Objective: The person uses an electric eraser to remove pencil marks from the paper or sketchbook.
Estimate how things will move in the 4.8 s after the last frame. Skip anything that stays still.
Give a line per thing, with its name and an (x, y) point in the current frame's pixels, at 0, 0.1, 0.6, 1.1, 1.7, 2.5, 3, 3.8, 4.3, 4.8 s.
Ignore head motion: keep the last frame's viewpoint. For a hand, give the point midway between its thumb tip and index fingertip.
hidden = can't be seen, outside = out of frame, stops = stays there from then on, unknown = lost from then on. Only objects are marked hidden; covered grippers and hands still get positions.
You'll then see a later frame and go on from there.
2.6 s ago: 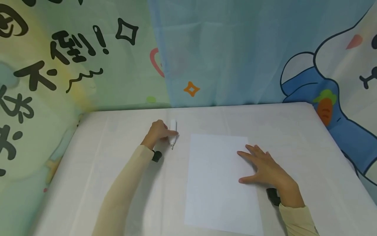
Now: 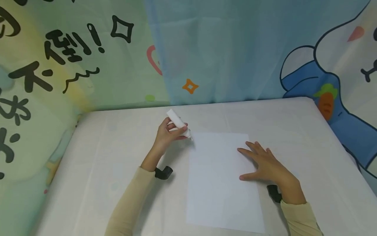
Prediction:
white electric eraser: (179, 123) (180, 123) (191, 128) (198, 130) (200, 130) stops
left hand: (195, 124) (197, 124) (207, 130) (213, 130) (215, 130) stops

